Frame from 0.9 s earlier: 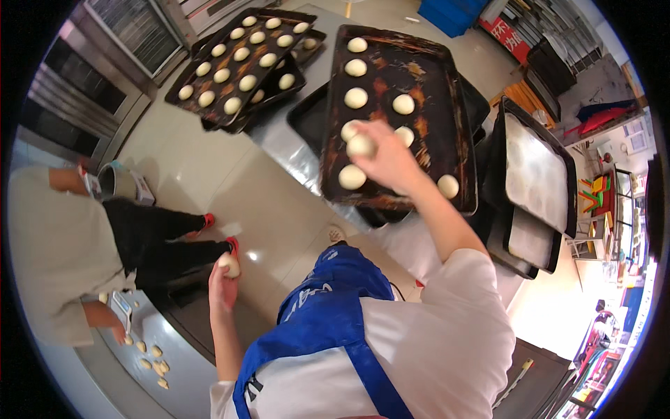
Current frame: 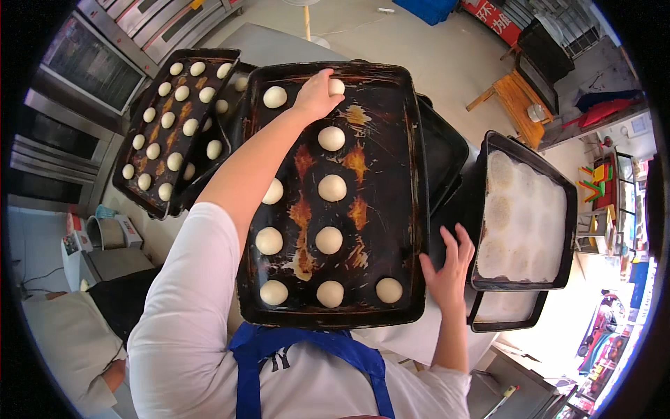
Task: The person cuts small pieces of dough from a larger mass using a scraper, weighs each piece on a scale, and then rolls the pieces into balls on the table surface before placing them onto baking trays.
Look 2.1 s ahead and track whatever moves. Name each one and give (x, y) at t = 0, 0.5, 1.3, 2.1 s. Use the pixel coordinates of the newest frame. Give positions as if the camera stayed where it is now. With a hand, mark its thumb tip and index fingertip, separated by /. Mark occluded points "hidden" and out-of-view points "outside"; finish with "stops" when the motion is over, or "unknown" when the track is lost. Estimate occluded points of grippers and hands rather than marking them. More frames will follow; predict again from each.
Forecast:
round dough ball: (335, 87) (328, 99) (328, 99) hidden
small cut dough piece: hidden hidden (165, 416) (165, 393)
left hand: (342, 94)/(331, 72) (227, 232)/(216, 212) (280, 407)/(271, 407) (202, 382)/(198, 384)
right hand: (425, 253)/(443, 225) (359, 234)/(359, 205) (226, 409)/(216, 409) (170, 376)/(167, 376)

